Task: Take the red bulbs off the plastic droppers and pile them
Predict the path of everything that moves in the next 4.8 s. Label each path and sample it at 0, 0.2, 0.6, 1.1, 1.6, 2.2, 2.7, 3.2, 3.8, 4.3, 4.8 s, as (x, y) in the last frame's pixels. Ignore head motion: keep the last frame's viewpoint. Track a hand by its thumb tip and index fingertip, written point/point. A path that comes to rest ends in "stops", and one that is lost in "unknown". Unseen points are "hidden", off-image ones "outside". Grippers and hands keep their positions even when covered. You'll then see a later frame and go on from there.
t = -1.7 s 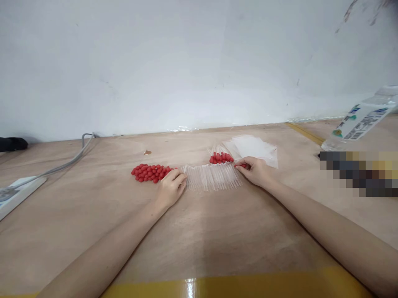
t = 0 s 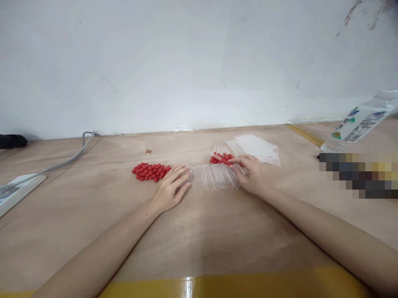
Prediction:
red rubber bulb: (226, 161) (214, 183) (214, 188) (213, 195) (215, 195) (249, 159) (249, 163) (245, 165) hidden hidden hidden
clear dropper tube: (218, 156) (202, 183) (203, 190) (206, 195) (207, 195) (177, 165) (181, 172) hidden hidden hidden hidden
red rubber bulb: hidden hidden hidden hidden hidden hidden hidden hidden (220, 157) (224, 161) (216, 187)
clear dropper tube: hidden hidden hidden hidden hidden hidden hidden hidden hidden (216, 156) (203, 189)
left hand: (188, 185)/(194, 173) (194, 187)/(202, 176) (201, 193)/(205, 186) (202, 197)/(207, 195) (201, 200)/(207, 196) (172, 176)/(178, 164) (177, 177)/(180, 178) (185, 185)/(186, 178) (186, 186)/(190, 179) (187, 185)/(193, 172) (201, 191)/(206, 186)
right hand: (232, 165)/(229, 163) (224, 183)/(220, 184) (213, 196)/(208, 183) (213, 197)/(207, 194) (217, 199)/(211, 196) (249, 163)/(248, 161) (251, 165)/(249, 165) (251, 162)/(247, 159) (218, 156)/(220, 159) (227, 165)/(224, 162) (218, 193)/(213, 182)

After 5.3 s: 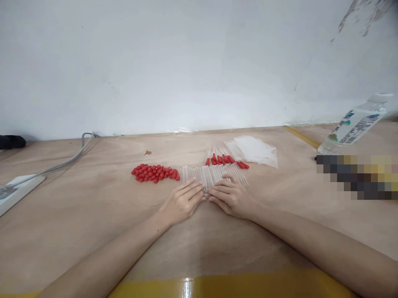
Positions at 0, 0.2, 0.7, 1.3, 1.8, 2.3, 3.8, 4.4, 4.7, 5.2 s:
red rubber bulb: (211, 195) (212, 199) (234, 181) (252, 163) (249, 163) (248, 166) stops
clear dropper tube: (206, 195) (206, 198) (193, 183) (186, 172) hidden hidden hidden hidden hidden hidden
red rubber bulb: (208, 161) (208, 161) (208, 161) (208, 161) (208, 161) (208, 161) (208, 161) (213, 180) (214, 187) (215, 200)
clear dropper tube: (209, 151) (209, 151) (209, 151) (209, 151) (209, 151) (209, 151) (209, 151) (202, 184) (209, 195) (210, 200)
left hand: (203, 199)/(208, 195) (203, 200)/(207, 198) (189, 188)/(192, 185) (183, 176)/(188, 179) (196, 186)/(195, 178) (193, 188)/(195, 182) (197, 185)/(201, 179) (198, 187)/(201, 183) (204, 196)/(207, 193) (202, 202)/(210, 199)
right hand: (212, 198)/(208, 195) (213, 200)/(208, 197) (233, 184)/(228, 180) (254, 166)/(252, 163) (246, 163)/(247, 163) (252, 160)/(249, 160) (218, 179)/(220, 181) (219, 192)/(220, 171) (213, 198)/(207, 190) (216, 202)/(211, 198)

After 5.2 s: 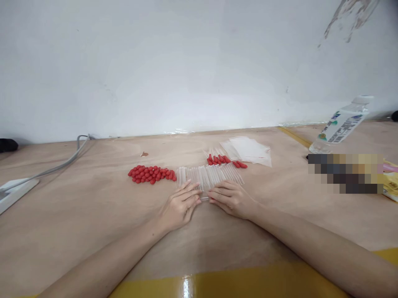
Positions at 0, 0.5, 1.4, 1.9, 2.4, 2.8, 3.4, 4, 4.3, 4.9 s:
red rubber bulb: (210, 199) (249, 160) (241, 164) (244, 172) (255, 186) stops
clear dropper tube: (204, 199) (182, 167) hidden hidden hidden hidden hidden hidden hidden hidden
red rubber bulb: hidden hidden hidden hidden hidden hidden (227, 159) (212, 191) (211, 194) (208, 198)
clear dropper tube: hidden hidden hidden hidden hidden hidden (222, 150) (201, 190) (200, 194) (204, 198)
left hand: (198, 201)/(205, 198) (175, 178)/(182, 168) (196, 192)/(194, 179) (191, 189)/(193, 180) (190, 189)/(194, 181) (191, 188)/(194, 180) (191, 189)/(194, 181) (196, 195)/(202, 186) (199, 195)/(199, 192) (202, 201)/(204, 198)
right hand: (212, 201)/(207, 197) (244, 160)/(242, 155) (237, 163)/(240, 160) (243, 160)/(242, 161) (243, 161)/(242, 163) (251, 153)/(256, 162) (228, 155)/(229, 159) (222, 193)/(218, 191) (214, 199)/(209, 190) (210, 200)/(206, 198)

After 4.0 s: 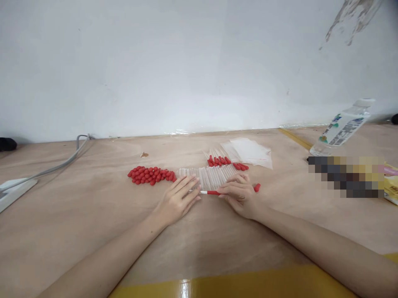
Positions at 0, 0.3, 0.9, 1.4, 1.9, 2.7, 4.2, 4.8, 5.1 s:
red rubber bulb: (257, 188) (257, 188) (257, 188) (257, 188) (257, 188) (247, 188) (243, 166) hidden hidden
red rubber bulb: (213, 193) (212, 196) (209, 200) (213, 205) (261, 173) hidden hidden hidden hidden
clear dropper tube: (202, 192) (201, 196) (205, 200) (206, 205) (184, 169) hidden hidden hidden hidden
left hand: (197, 197)/(203, 188) (200, 197)/(199, 194) (203, 203)/(205, 200) (201, 208)/(205, 206) (177, 179)/(184, 167) (192, 190)/(196, 185) (194, 192)/(197, 183) (193, 192)/(196, 182) (192, 190)/(195, 175)
right hand: (223, 195)/(219, 193) (215, 202)/(210, 193) (212, 202)/(207, 200) (219, 208)/(211, 206) (252, 176)/(256, 178) (241, 181)/(246, 186) (242, 158)/(242, 159) (223, 159)/(224, 162) (227, 158)/(226, 158)

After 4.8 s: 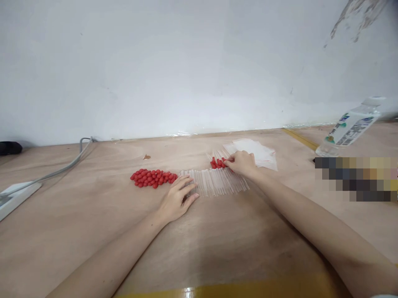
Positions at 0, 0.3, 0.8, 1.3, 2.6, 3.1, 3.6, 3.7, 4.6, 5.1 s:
red rubber bulb: (225, 161) (226, 157) (213, 192) (212, 198) (244, 161) (246, 168) hidden hidden hidden hidden
clear dropper tube: hidden (217, 150) (201, 193) (205, 197) (189, 172) hidden hidden hidden hidden hidden
red rubber bulb: hidden hidden hidden hidden hidden hidden (237, 157) (232, 156) (229, 181) (224, 190)
clear dropper tube: hidden hidden hidden hidden hidden hidden hidden hidden (218, 180) (211, 196)
left hand: (197, 195)/(199, 185) (195, 193)/(198, 178) (198, 196)/(202, 191) (201, 200)/(205, 198) (185, 177)/(191, 171) (199, 188)/(201, 184) (199, 197)/(199, 185) (198, 195)/(198, 185) (200, 191)/(202, 176) (208, 198)/(210, 195)
right hand: (226, 160)/(228, 164) (230, 160)/(229, 160) (222, 192)/(218, 191) (211, 198)/(208, 196) (245, 163)/(243, 158) (239, 165)/(241, 169) (234, 158)/(234, 161) (231, 158)/(233, 161) (229, 180)/(225, 177) (216, 199)/(212, 194)

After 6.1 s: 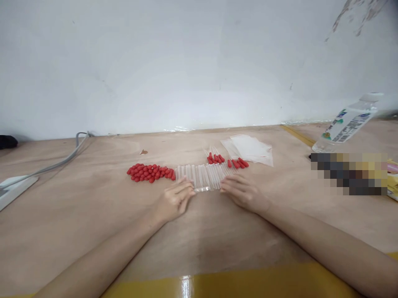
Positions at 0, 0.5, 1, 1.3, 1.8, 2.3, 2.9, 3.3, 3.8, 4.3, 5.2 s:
red rubber bulb: (223, 189) (245, 150) (241, 154) (238, 161) hidden hidden hidden hidden hidden hidden hidden
clear dropper tube: (201, 190) (182, 168) hidden hidden hidden hidden hidden hidden hidden hidden hidden
red rubber bulb: hidden hidden hidden hidden hidden (224, 153) (220, 181) (216, 189) (212, 192) (216, 192) (249, 150)
clear dropper tube: hidden hidden hidden hidden hidden (219, 146) (207, 182) (205, 190) (205, 191) (207, 192) (187, 169)
left hand: (191, 194)/(196, 193) (179, 172)/(185, 166) (189, 180)/(192, 175) (194, 187)/(196, 174) (193, 189)/(196, 178) (193, 188)/(196, 177) (195, 189)/(199, 176) (201, 191)/(205, 187) (200, 194)/(204, 192) (199, 195)/(203, 194) (186, 171)/(192, 166)
right hand: (226, 190)/(220, 188) (245, 152)/(246, 150) (242, 156)/(244, 152) (238, 161)/(241, 162) (231, 152)/(231, 155) (224, 153)/(225, 154) (220, 184)/(215, 181) (211, 193)/(206, 184) (213, 194)/(207, 190) (217, 195)/(211, 190) (244, 150)/(245, 150)

